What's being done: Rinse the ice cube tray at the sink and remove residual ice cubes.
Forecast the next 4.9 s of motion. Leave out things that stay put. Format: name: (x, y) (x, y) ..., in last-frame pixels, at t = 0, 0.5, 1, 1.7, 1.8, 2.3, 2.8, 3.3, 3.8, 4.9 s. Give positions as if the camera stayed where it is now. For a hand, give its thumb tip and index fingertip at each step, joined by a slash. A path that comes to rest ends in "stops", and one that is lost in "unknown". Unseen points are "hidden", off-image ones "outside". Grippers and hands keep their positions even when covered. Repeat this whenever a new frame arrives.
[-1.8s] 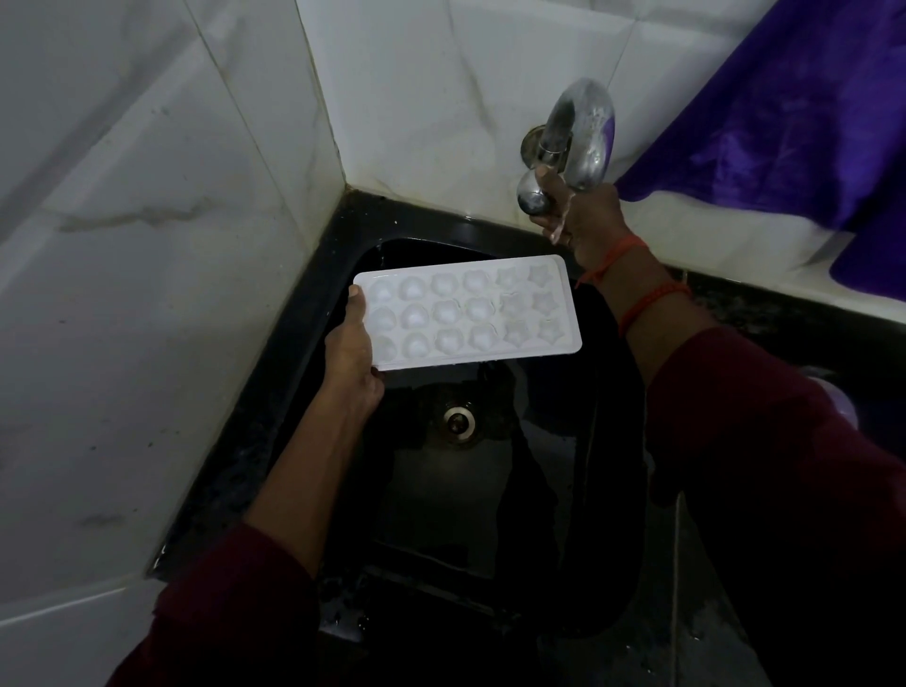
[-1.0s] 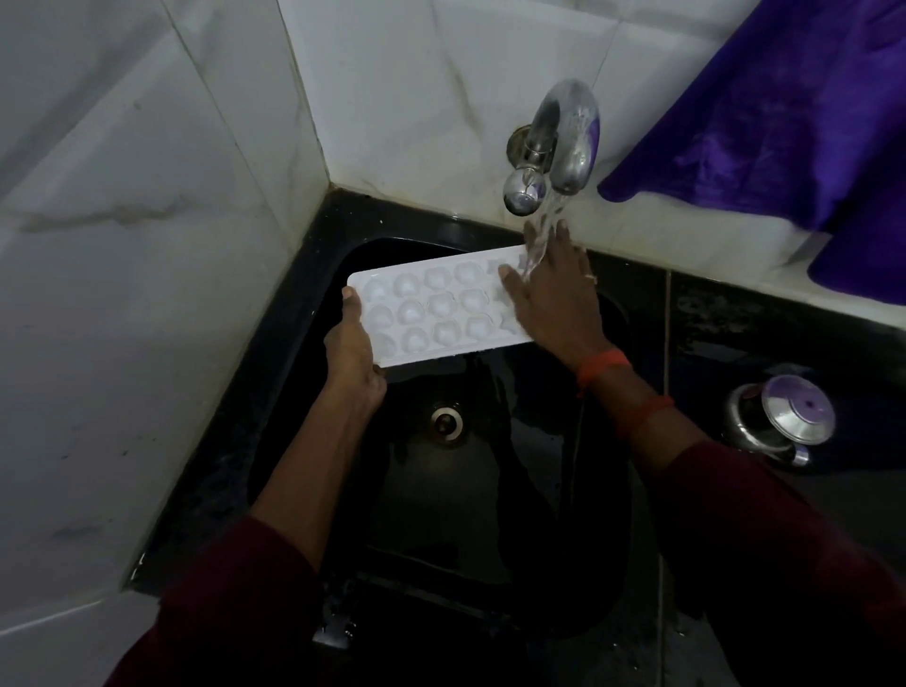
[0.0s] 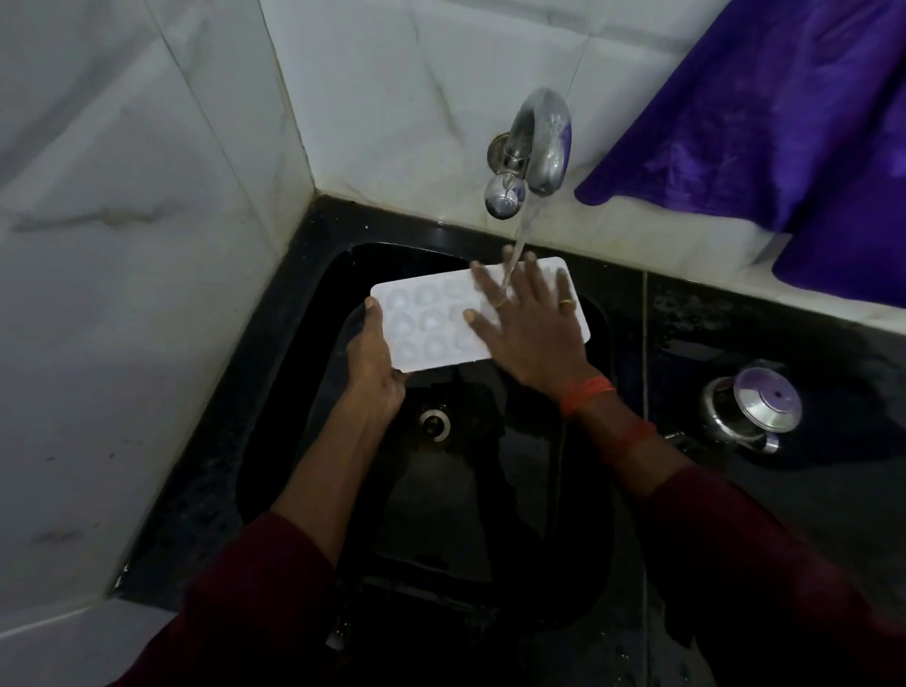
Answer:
white ice cube tray: (478, 313) (466, 325) (469, 340) (486, 339) (487, 340) (512, 344) (499, 340) (438, 330) (403, 323) (392, 322)
left hand: (375, 299)/(407, 310) (381, 329)/(406, 343) (366, 324)/(374, 367) (408, 337)/(422, 343) (412, 340)/(425, 345) (432, 338)/(446, 344) (419, 332)/(433, 338) (364, 325)/(379, 329) (340, 316)/(358, 329) (315, 319)/(334, 325)
right hand: (472, 314)/(482, 262) (535, 297)/(534, 305) (535, 284)/(536, 319) (510, 324)/(536, 293) (486, 328)/(515, 293) (473, 331)/(482, 291) (463, 343)/(477, 301) (533, 307)/(538, 302) (508, 202)/(504, 215) (512, 314)/(492, 324)

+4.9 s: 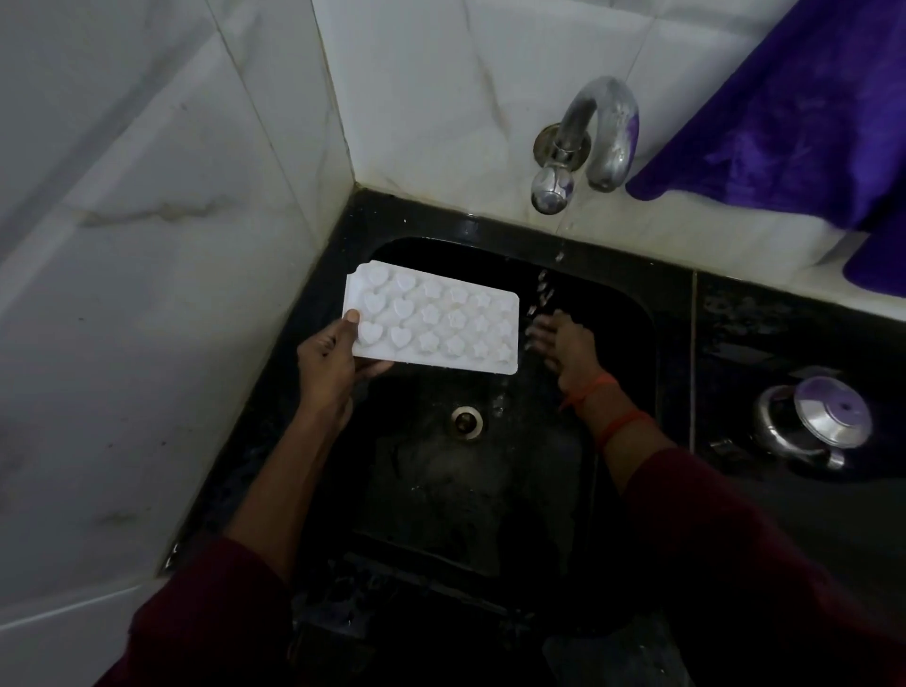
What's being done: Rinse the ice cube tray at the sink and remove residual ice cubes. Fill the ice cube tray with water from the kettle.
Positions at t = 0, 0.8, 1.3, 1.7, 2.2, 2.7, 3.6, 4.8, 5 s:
white ice cube tray: (432, 319) (467, 401) (497, 355) (515, 343) (501, 342) (509, 398) (796, 526) (825, 532) (825, 532)
left hand: (356, 314)/(374, 321) (379, 391)/(395, 399) (391, 348)/(402, 342) (400, 330)/(415, 313) (390, 318)/(391, 291) (402, 377)/(404, 356) (686, 497)/(689, 477) (704, 504)/(704, 491) (703, 502)/(706, 491)
right hand: (553, 312)/(531, 322) (551, 407)/(544, 406) (599, 373)/(604, 361) (624, 359)/(627, 347) (618, 375)/(622, 360) (617, 434)/(620, 414) outside/(898, 563) (843, 446)/(813, 467) (858, 449)/(823, 475)

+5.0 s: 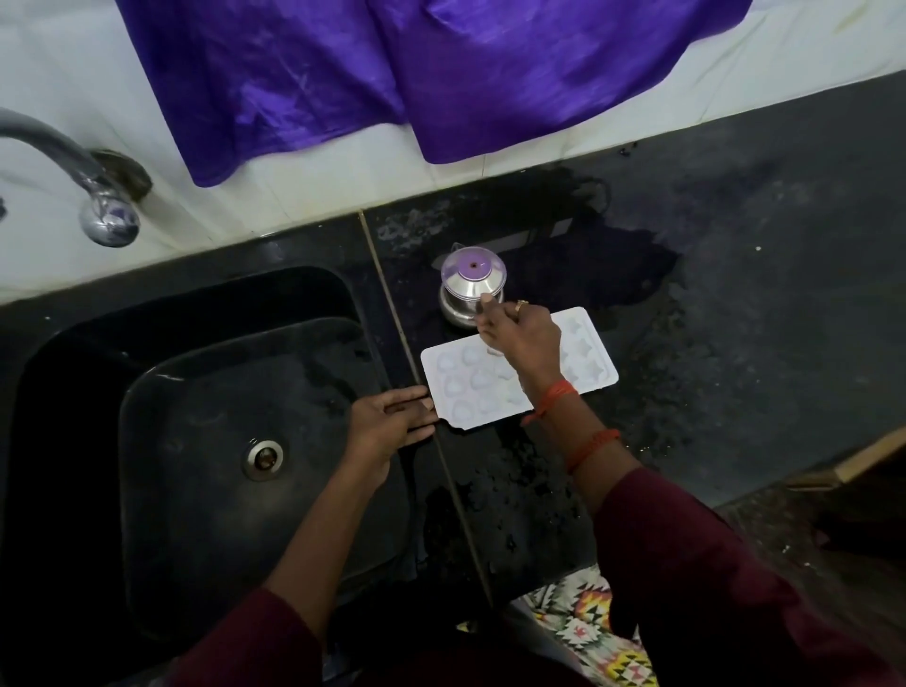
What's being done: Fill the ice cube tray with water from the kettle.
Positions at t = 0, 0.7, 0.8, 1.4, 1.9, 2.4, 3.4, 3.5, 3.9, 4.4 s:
small steel kettle with lid: (471, 286) (570, 262) (587, 277) (628, 332) (634, 326) stops
left hand: (429, 405)/(429, 394) (422, 386)/(421, 380) (421, 384)/(421, 378) (426, 387)/(428, 380) (422, 385)/(424, 378) (422, 383)/(426, 376) (423, 386)/(426, 378) stops
right hand: (485, 294)/(478, 329) (606, 266)/(593, 304) (624, 277)/(614, 319) (661, 312)/(672, 349) (659, 301)/(683, 339) (650, 299)/(680, 331) (644, 298)/(681, 313) (645, 298)/(679, 310) (643, 300)/(681, 312) (653, 302)/(681, 323)

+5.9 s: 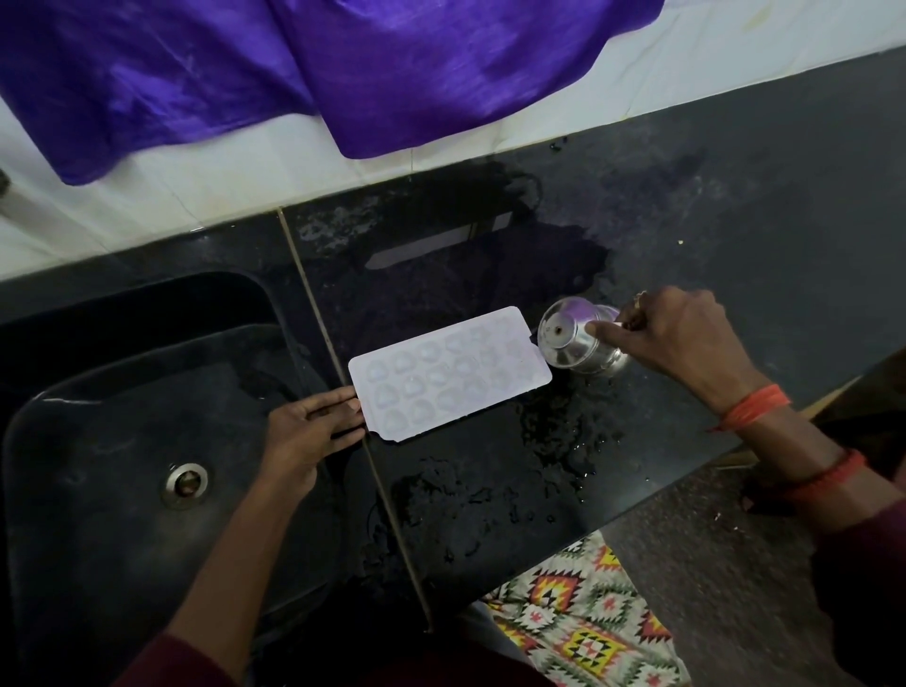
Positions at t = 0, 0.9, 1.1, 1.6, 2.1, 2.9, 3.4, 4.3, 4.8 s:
small steel kettle with lid: (582, 337) (583, 335) (587, 343) (591, 356) (595, 350) (583, 341) (566, 344) stops
right hand: (588, 325)/(622, 327) (595, 320)/(626, 329) (599, 328)/(627, 336) (598, 347)/(629, 348) (602, 342)/(632, 342) (602, 332)/(626, 340) (578, 339)/(603, 342) (576, 342)/(602, 339) (585, 336)/(608, 335)

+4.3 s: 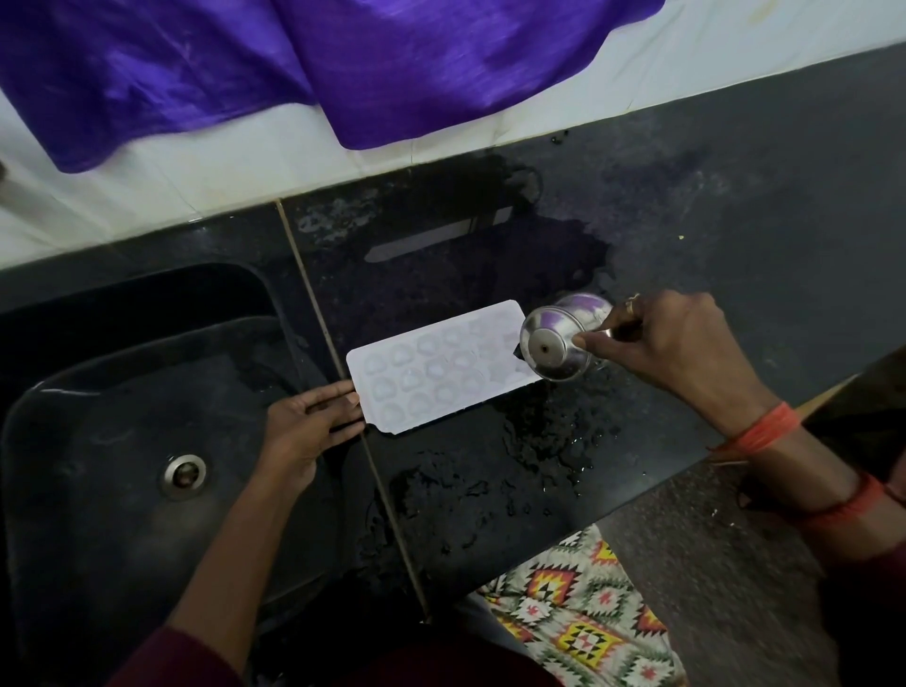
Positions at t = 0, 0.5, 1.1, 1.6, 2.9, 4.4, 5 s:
small steel kettle with lid: (565, 337) (568, 334) (555, 311) (552, 307) (547, 290) (540, 271) (530, 264)
right hand: (574, 336)/(600, 332) (583, 330)/(606, 329) (568, 305)/(595, 309) (565, 303)/(590, 304) (562, 283)/(587, 290) (554, 268)/(576, 264) (547, 258)/(569, 263)

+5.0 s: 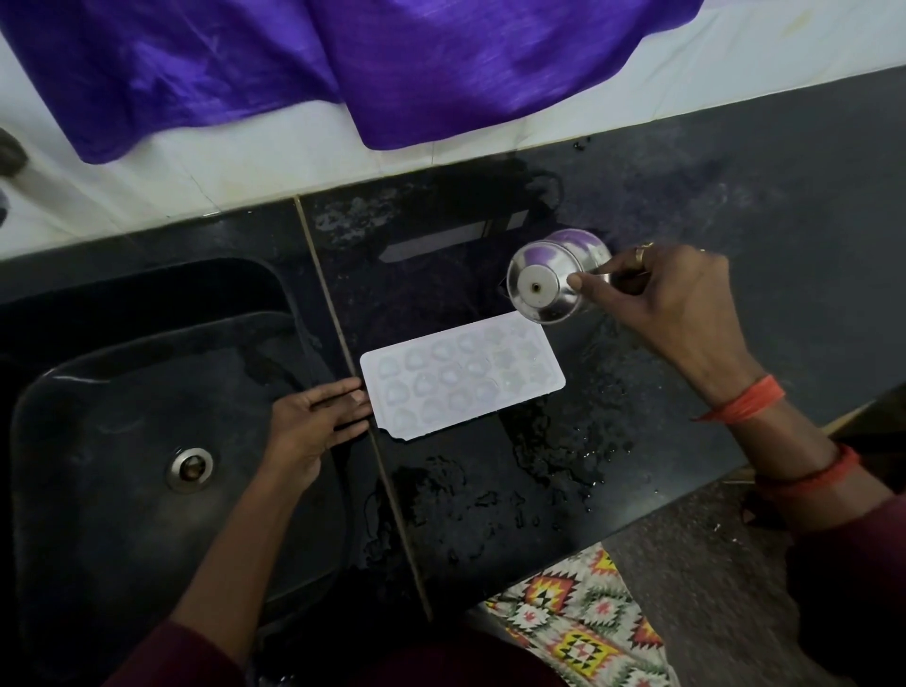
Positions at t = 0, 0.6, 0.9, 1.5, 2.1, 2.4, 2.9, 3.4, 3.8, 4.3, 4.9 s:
small steel kettle with lid: (555, 276) (543, 279) (539, 278) (543, 277) (545, 280) (545, 280) (545, 300) (546, 309) (549, 308) (553, 310) (557, 314)
right hand: (573, 271)/(595, 277) (557, 282)/(579, 278) (554, 280)/(575, 275) (559, 281)/(581, 277) (561, 283)/(579, 280) (565, 280)/(582, 278) (563, 306)/(581, 301) (563, 318)/(584, 312) (566, 317)/(587, 312) (569, 320)/(593, 315) (577, 319)/(597, 317)

